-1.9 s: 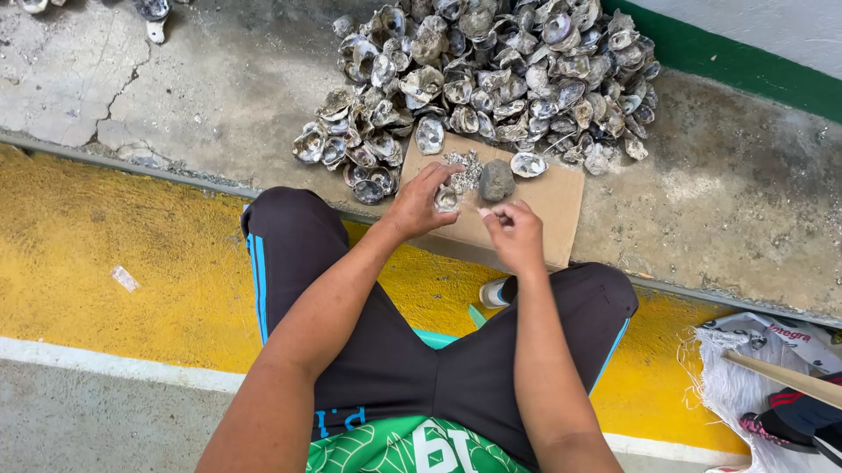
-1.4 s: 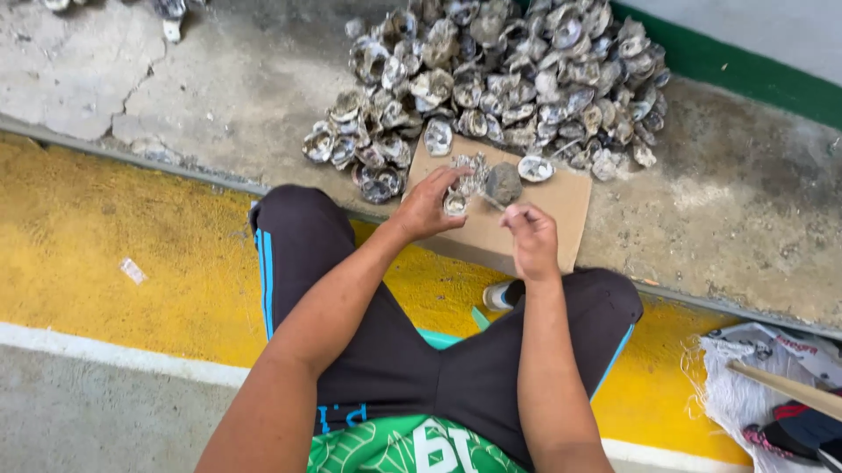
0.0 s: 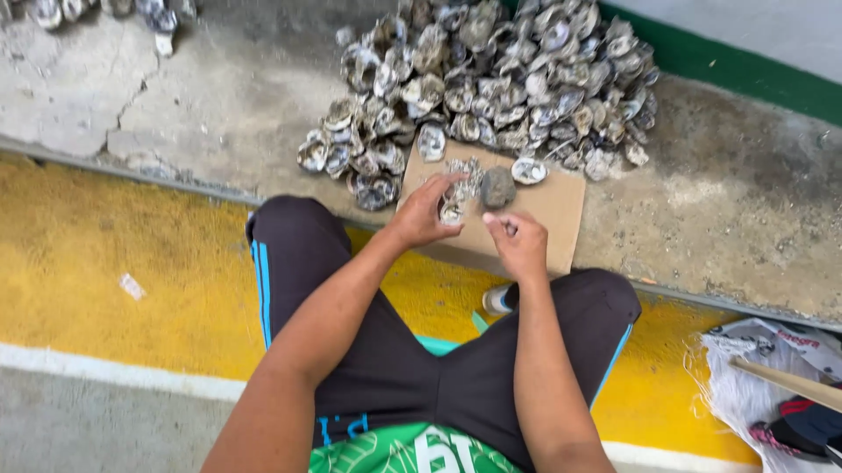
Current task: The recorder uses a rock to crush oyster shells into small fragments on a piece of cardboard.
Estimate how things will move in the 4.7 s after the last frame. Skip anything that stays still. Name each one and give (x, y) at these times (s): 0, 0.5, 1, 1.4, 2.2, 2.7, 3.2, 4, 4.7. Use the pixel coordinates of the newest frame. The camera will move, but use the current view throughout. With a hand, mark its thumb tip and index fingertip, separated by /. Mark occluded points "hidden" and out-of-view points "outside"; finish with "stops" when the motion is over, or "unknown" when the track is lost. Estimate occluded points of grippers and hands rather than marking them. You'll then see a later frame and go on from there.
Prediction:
long metal nail: (479, 213) (479, 206) (502, 200) (532, 198) (516, 198) (516, 198) (508, 198) (499, 200) (500, 197)
cream oyster shell: (451, 212) (452, 210) (453, 201) (416, 154) hidden hidden hidden hidden hidden
left hand: (459, 227)/(466, 173) (461, 223)/(466, 171) (464, 218)/(464, 170) (398, 143)/(423, 154) (376, 162)/(364, 151) (359, 125)/(329, 106) (376, 170)/(372, 141) (375, 160)/(383, 148) (365, 130)/(366, 123)
right hand: (488, 219)/(497, 226) (488, 214)/(497, 222) (525, 203)/(522, 220) (552, 201)/(546, 216) (537, 201)/(534, 216) (537, 201)/(535, 217) (527, 200)/(526, 216) (520, 202)/(517, 217) (521, 202)/(517, 217)

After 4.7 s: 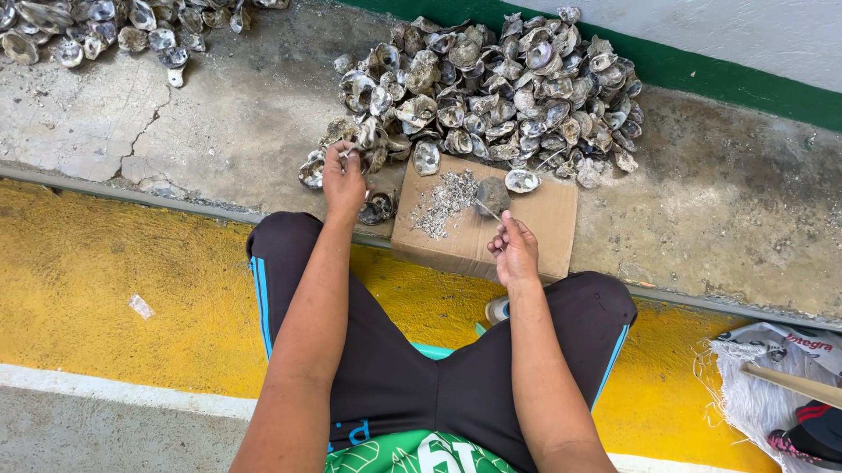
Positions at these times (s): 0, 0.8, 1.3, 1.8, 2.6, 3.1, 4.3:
long metal nail: (488, 210) (490, 209) (492, 207) (495, 207) (496, 206) (496, 207) (441, 224)
large gray and white oyster shell: (346, 154) (306, 128) (268, 114) stops
small dark-rimmed oyster shell: hidden hidden hidden hidden hidden (378, 173) (431, 218)
left hand: (355, 154)/(356, 147) (351, 170)/(301, 134) (393, 200)/(388, 166) (378, 186)/(367, 153) (360, 152)/(363, 177) (387, 172)/(380, 185) (445, 216)/(440, 219)
right hand: (508, 214)/(506, 229) (508, 213)/(507, 226) (511, 211)/(510, 226) (512, 212)/(511, 225) (515, 211)/(514, 228) (513, 212)/(512, 227) (445, 233)/(443, 225)

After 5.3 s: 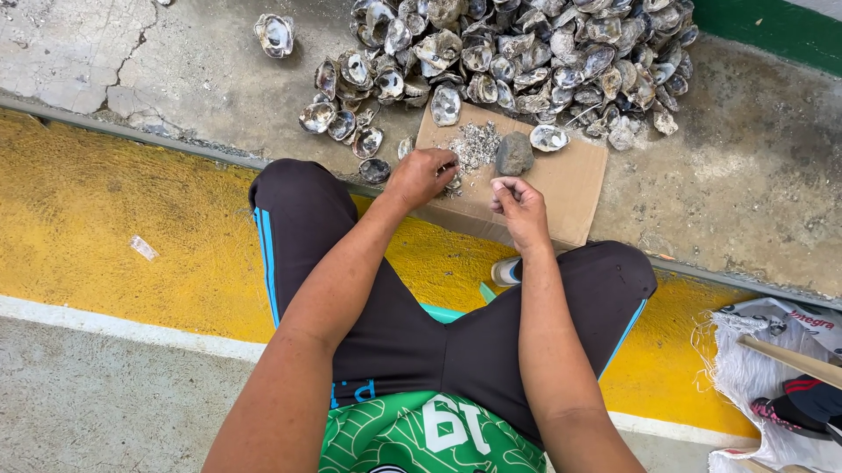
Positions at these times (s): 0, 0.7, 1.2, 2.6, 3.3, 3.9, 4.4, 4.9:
gray rock: (514, 154) (501, 152) (526, 152) (481, 179) (513, 173) (510, 186) (508, 163) (474, 169)
left hand: (456, 169)/(454, 162) (459, 175)/(455, 171) (464, 176)/(462, 172) (456, 185)/(460, 178) (457, 166)/(451, 160) (461, 175)/(456, 169) stops
right hand: (496, 185)/(492, 183) (483, 165)/(513, 128) (506, 163)/(541, 130) (468, 188)/(485, 157) (501, 177)/(519, 154) (496, 196)/(524, 167) (530, 161)/(496, 146) (462, 179)/(476, 144)

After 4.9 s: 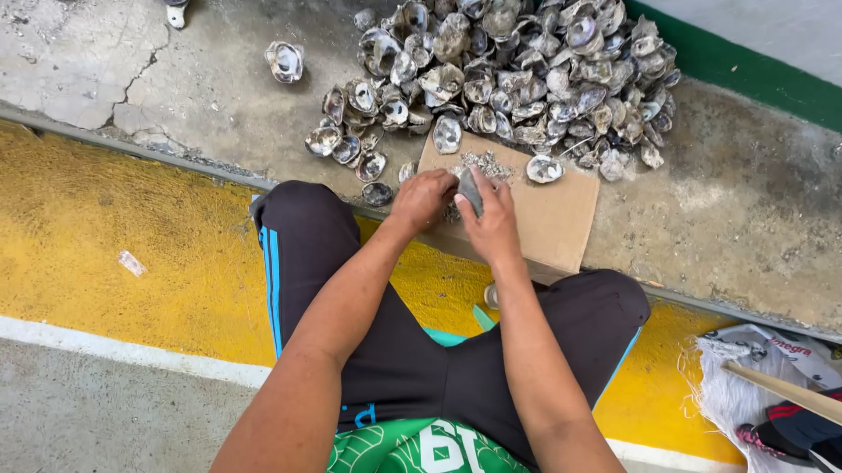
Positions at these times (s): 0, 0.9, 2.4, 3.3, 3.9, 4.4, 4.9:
gray rock: (471, 191) (518, 192) stops
long metal nail: hidden hidden (451, 231) (444, 203) (431, 194) (442, 201) (453, 209)
small dark-rimmed oyster shell: (455, 198) (456, 186) (459, 213) (486, 227) (483, 238) (473, 231) (476, 224)
left hand: (454, 191)/(452, 188) (453, 171)/(449, 180) (457, 204)/(455, 209) (451, 198)/(450, 203) (433, 183)/(439, 194) (467, 226)/(462, 218) (476, 224)/(466, 219)
right hand: (459, 200)/(474, 167) (511, 195)/(536, 171) (473, 237)/(467, 237) (474, 236)/(484, 211) (522, 220)/(471, 217) (496, 226)/(475, 213) (483, 230)/(480, 221)

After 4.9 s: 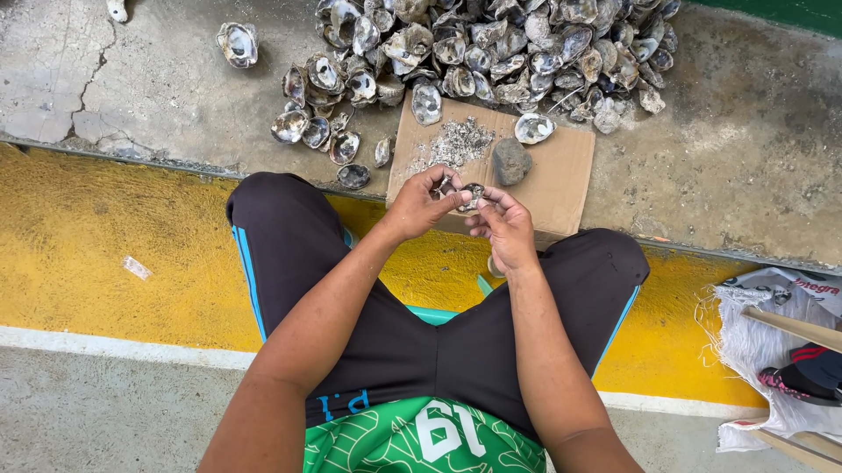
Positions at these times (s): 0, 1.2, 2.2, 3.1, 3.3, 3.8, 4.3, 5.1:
gray rock: (510, 162) (510, 162) (510, 162) (510, 162) (510, 159) (504, 157) (445, 173) (510, 163)
long metal nail: (443, 184) (422, 152) hidden hidden hidden hidden hidden (418, 157)
small dark-rimmed oyster shell: (471, 197) (430, 182) (436, 185) (438, 184) (438, 183) (438, 178) (439, 181) (442, 186)
left hand: (469, 198)/(459, 193) (426, 157)/(433, 154) (432, 169)/(434, 158) (424, 175)/(436, 165) (431, 174)/(436, 164) (439, 177)/(440, 169) (435, 175)/(438, 167) (431, 153)/(431, 159)
right hand: (480, 202)/(477, 192) (484, 198)/(483, 194) (481, 202)/(478, 201) (491, 187)/(486, 186) (498, 162)/(520, 143) (494, 166)/(525, 129) (436, 192)/(451, 147) (442, 201)/(454, 160)

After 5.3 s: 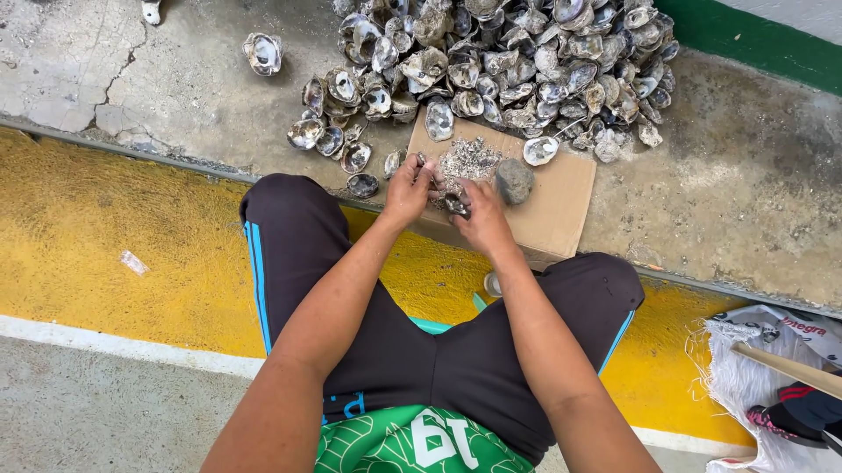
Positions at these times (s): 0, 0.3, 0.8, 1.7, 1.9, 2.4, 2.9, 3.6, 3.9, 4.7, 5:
long metal nail: (422, 166) hidden hidden (451, 194) (455, 195) (450, 196) (462, 192) (476, 204) (479, 203) (484, 205) (486, 207)
small dark-rimmed oyster shell: (455, 205) (456, 210) (458, 208) (699, 229) hidden hidden hidden hidden hidden hidden hidden
small narrow oyster shell: (392, 163) (392, 163) (392, 163) (392, 163) (392, 163) (392, 163) (392, 163) (401, 156) (405, 154) (445, 194) (454, 198)
left hand: (432, 164)/(435, 169) (451, 196)/(438, 193) (449, 199)/(438, 198) (469, 198)/(454, 211) (472, 200)/(459, 208) (466, 203)/(453, 210) (459, 196)/(470, 198) (434, 173)/(424, 147) (398, 165)/(395, 160) (435, 195)/(438, 188) (447, 191)/(450, 185)
right hand: (451, 221)/(456, 178) (458, 227)/(465, 184) (464, 222)/(466, 200) (711, 216)/(716, 214) (706, 238)/(705, 236) (481, 136)/(474, 130) (479, 237)/(473, 225) (497, 199)/(493, 200) (501, 196)/(497, 199) (509, 199)/(505, 201) (510, 202)/(507, 204)

